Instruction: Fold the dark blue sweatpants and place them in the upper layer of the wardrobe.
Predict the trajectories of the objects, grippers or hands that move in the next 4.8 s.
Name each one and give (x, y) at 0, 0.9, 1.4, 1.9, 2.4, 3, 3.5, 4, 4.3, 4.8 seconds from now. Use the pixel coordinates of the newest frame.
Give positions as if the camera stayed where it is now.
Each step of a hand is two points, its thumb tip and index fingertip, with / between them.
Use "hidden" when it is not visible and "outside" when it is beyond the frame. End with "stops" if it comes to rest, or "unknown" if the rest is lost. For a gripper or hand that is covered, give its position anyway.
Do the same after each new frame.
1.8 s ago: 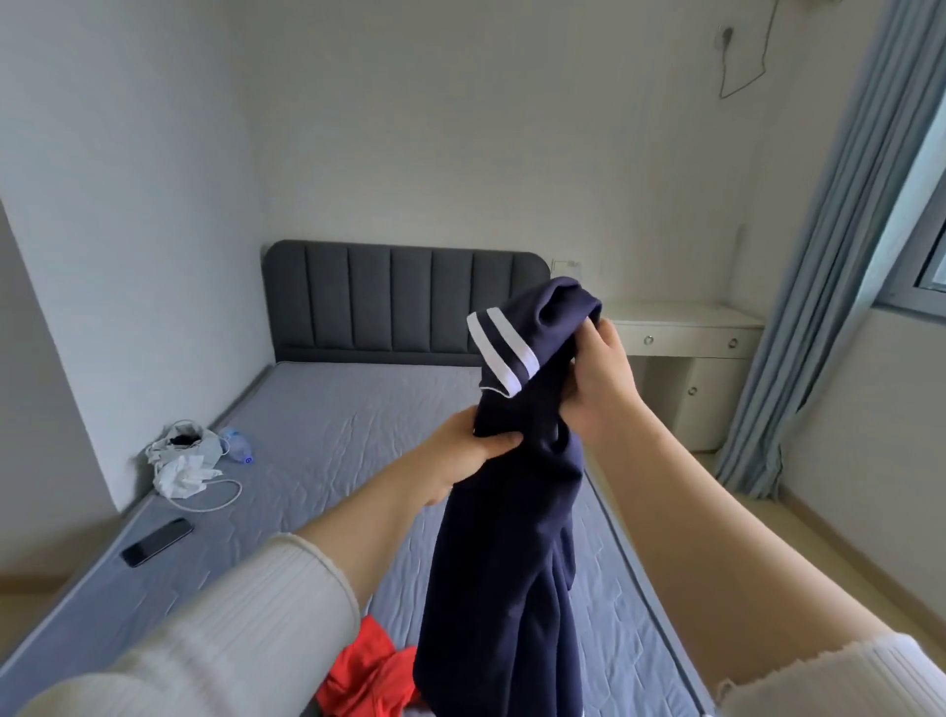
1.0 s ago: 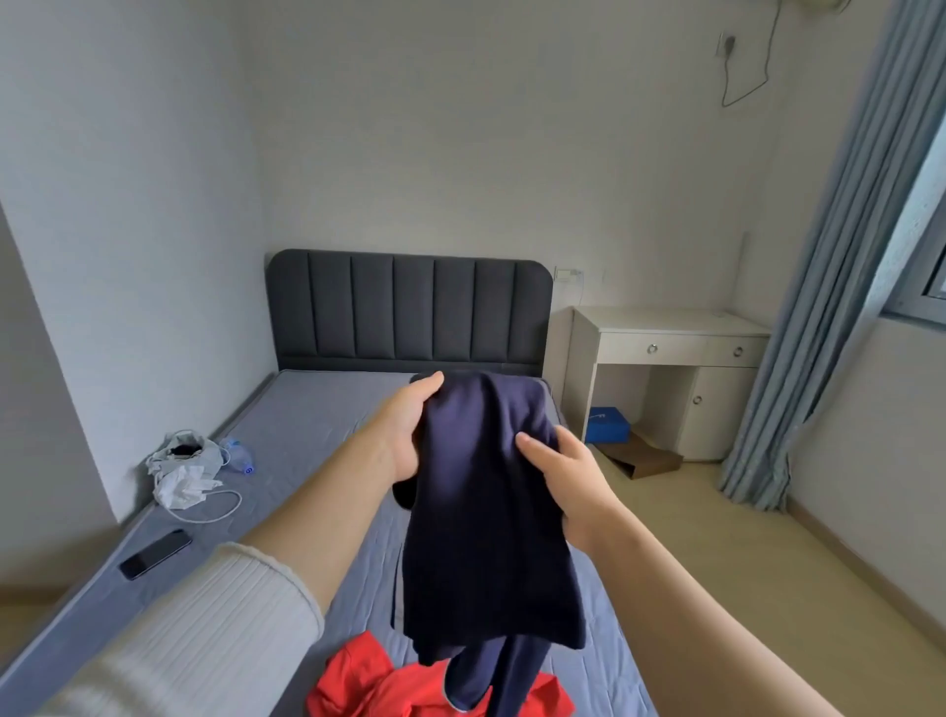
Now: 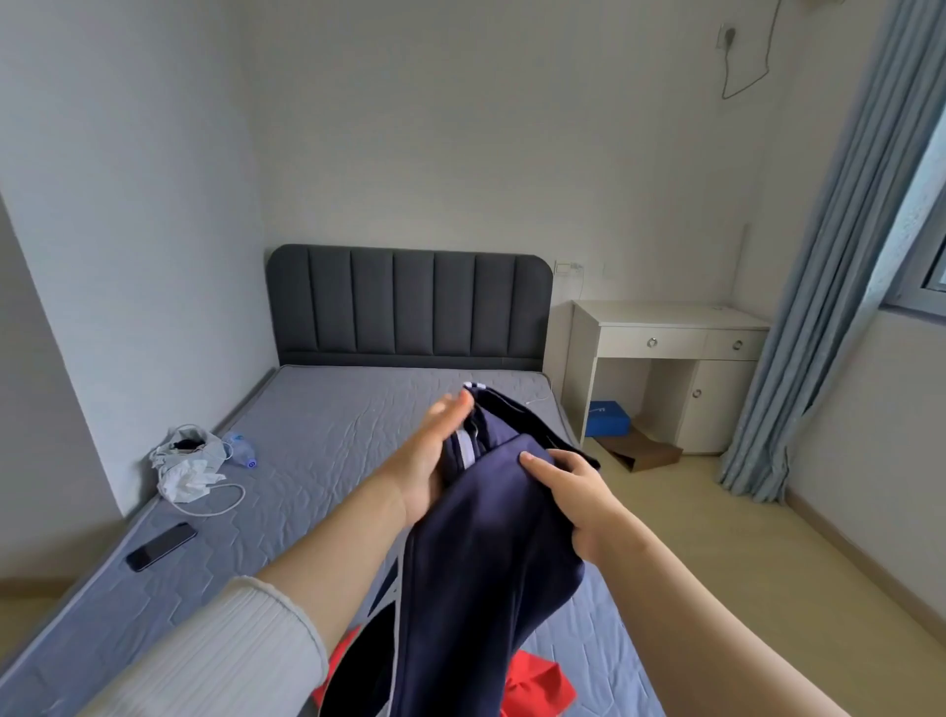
dark blue sweatpants with white stripes: (480, 554) (462, 568) (480, 590) (498, 577) (463, 526) (463, 453) (461, 350) (448, 339) (405, 322) (413, 406)
left hand: (480, 399)/(488, 401) (420, 414)/(423, 417) (456, 457)/(469, 405) (490, 446)/(471, 441) (467, 356)/(451, 362) (416, 311)/(402, 297) (444, 209)/(422, 154) (413, 179)/(389, 174) (364, 172)/(371, 173) (385, 294)/(361, 299)
right hand: (516, 452)/(530, 450) (444, 478)/(455, 415) (496, 425)/(491, 443) (488, 432)/(490, 416) (489, 471)/(497, 448) (483, 324)/(502, 285) (468, 143)/(471, 151) (492, 213)/(533, 199) (495, 176)/(564, 160) (473, 295)/(483, 311)

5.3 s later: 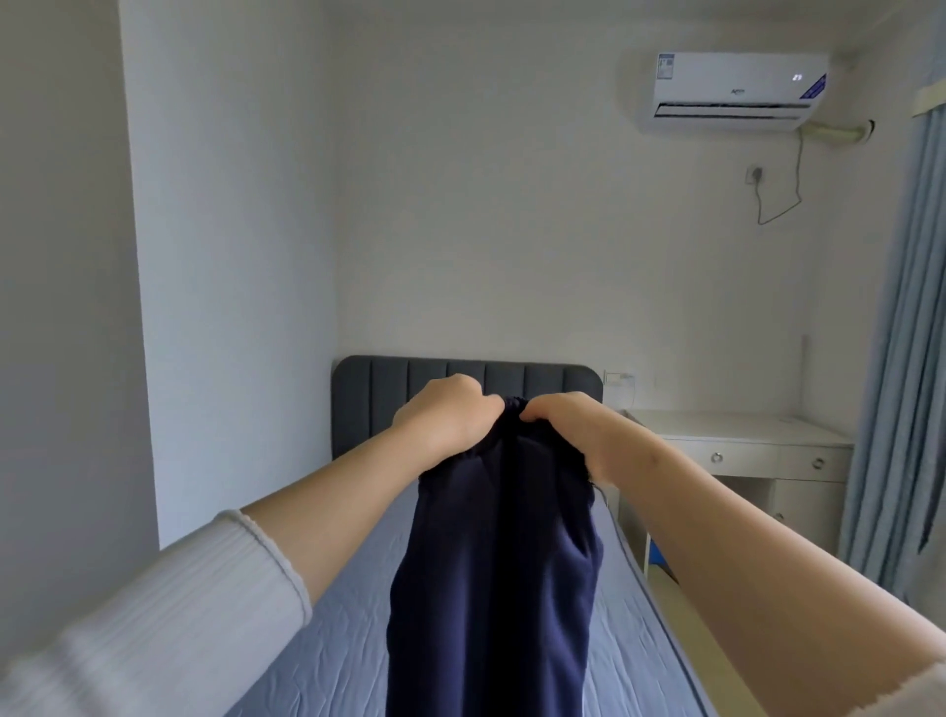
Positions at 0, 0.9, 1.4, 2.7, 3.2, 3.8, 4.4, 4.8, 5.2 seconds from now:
dark blue sweatpants with white stripes: (495, 569) (490, 562) (440, 552) (107, 504) outside outside outside outside outside
left hand: (489, 397)/(470, 416) (483, 429)/(486, 374) (413, 431)/(409, 389) (56, 341)/(80, 330) outside outside outside outside outside
right hand: (521, 421)/(516, 430) (529, 397)/(526, 376) (444, 401)/(470, 374) (212, 357)/(195, 350) (124, 393)/(105, 385) outside outside outside outside

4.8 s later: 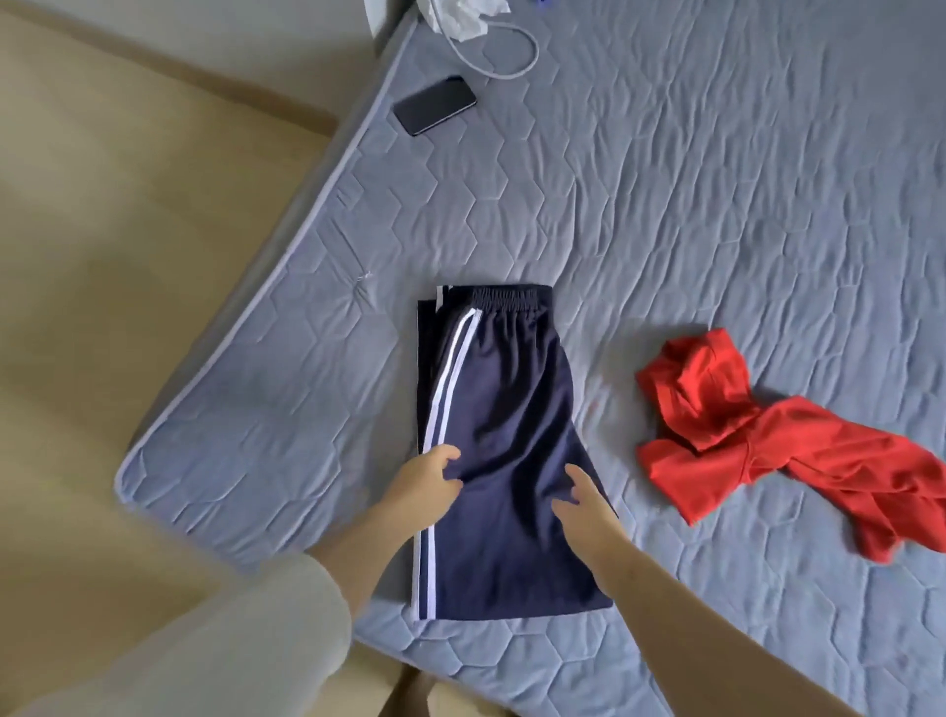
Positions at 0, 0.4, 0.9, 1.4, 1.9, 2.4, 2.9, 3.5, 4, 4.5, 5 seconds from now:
dark blue sweatpants with white stripes: (503, 458) (503, 458) (509, 451) (521, 574) (535, 586) (515, 505) (512, 497) (503, 522) (447, 609) hidden hidden
left hand: (456, 476)/(457, 447) (477, 602)/(475, 539) (449, 577)/(472, 541) (455, 701)/(440, 714) (462, 605)/(448, 608) (451, 415)/(461, 405) (468, 514)/(412, 488) (465, 518)/(460, 515) (366, 528)/(382, 545) unknown
right hand: (553, 501)/(560, 461) (530, 579)/(524, 529) (554, 576)/(523, 535) (562, 706)/(536, 685) (587, 631)/(576, 622) (575, 439)/(575, 407) (544, 504)/(589, 495) (533, 524)/(529, 534) (517, 541)/(507, 549) unknown

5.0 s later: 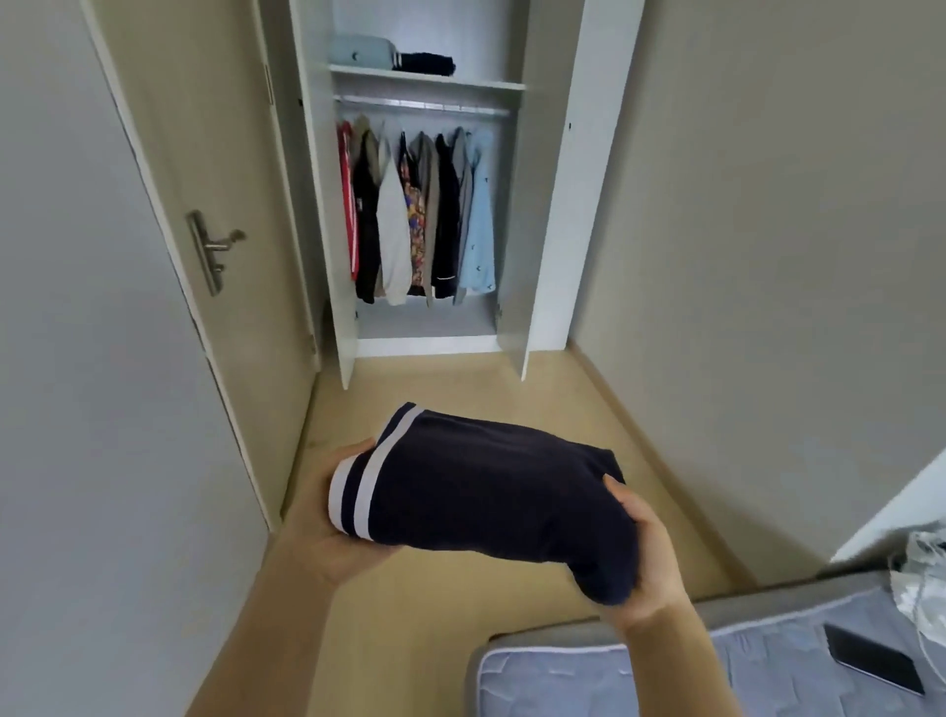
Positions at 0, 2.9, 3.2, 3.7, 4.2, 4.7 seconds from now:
dark blue sweatpants with white stripes: (488, 495) (434, 34) (429, 19) (426, 44) stops
left hand: (388, 462)/(387, 438) (406, 21)/(409, 21) (400, 11)/(404, 11) (405, 36)/(403, 36) (394, 42)/(396, 44) (399, 46)/(403, 40)
right hand: (596, 480)/(568, 479) (458, 31)/(451, 25) (454, 15)/(448, 9) (449, 44)/(444, 46) (444, 50)/(442, 51) (445, 54)/(443, 53)

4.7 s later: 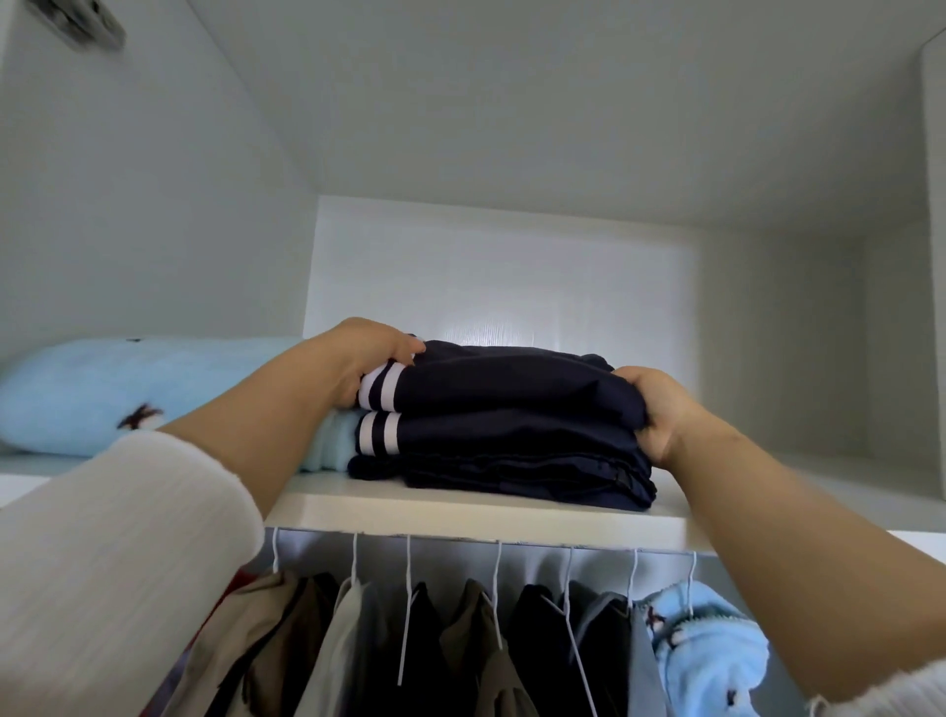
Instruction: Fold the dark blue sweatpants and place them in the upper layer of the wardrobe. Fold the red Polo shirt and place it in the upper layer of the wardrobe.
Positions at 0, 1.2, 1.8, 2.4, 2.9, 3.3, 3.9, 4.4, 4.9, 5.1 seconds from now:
left hand: (406, 372)/(427, 353) (423, 433)/(421, 374) outside unknown
right hand: (598, 394)/(596, 391) (563, 446)/(597, 387) unknown

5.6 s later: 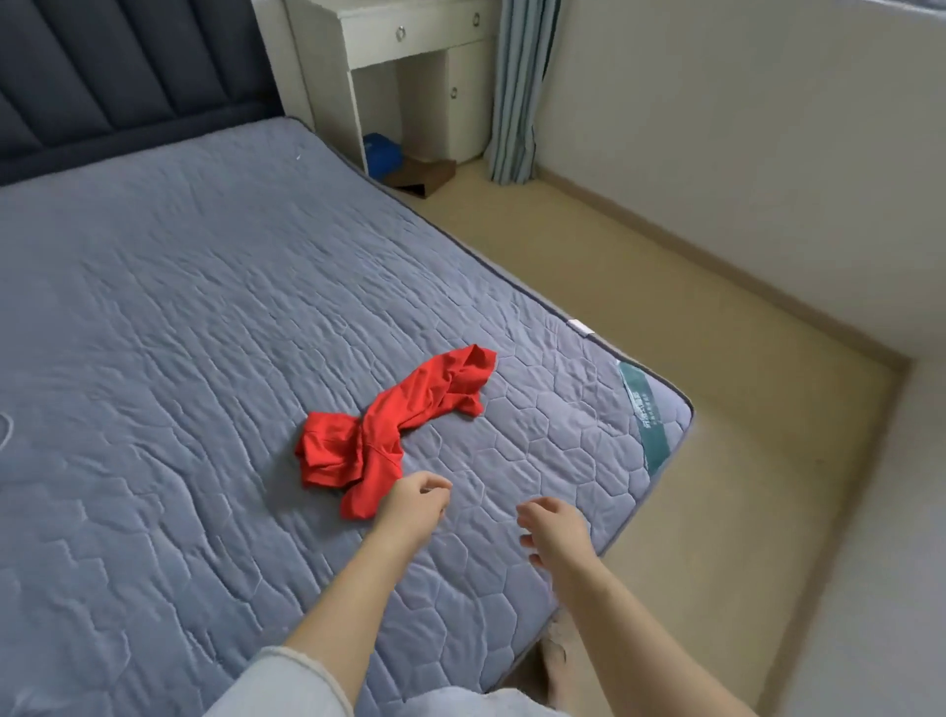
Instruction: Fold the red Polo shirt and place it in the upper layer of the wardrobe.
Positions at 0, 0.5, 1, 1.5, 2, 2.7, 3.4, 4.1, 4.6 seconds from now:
red polo shirt: (387, 424) (387, 424) (393, 423) (421, 438) (435, 456) (449, 451) (434, 453) (344, 300) (379, 330)
left hand: (441, 497)/(452, 488) (432, 483)/(441, 468) (383, 486)/(342, 512) (440, 515)/(436, 515) (403, 514)/(367, 544) (429, 471)/(395, 437) (398, 416)/(403, 417) (304, 126)/(316, 129) (285, 123)/(301, 84)
right hand: (521, 512)/(518, 517) (490, 449)/(484, 452) (490, 479)/(486, 484) (454, 469)/(453, 473) (481, 497)/(469, 494) (467, 448)/(465, 453) (453, 412)/(460, 399) (446, 125)/(441, 166) (406, 189)/(398, 190)

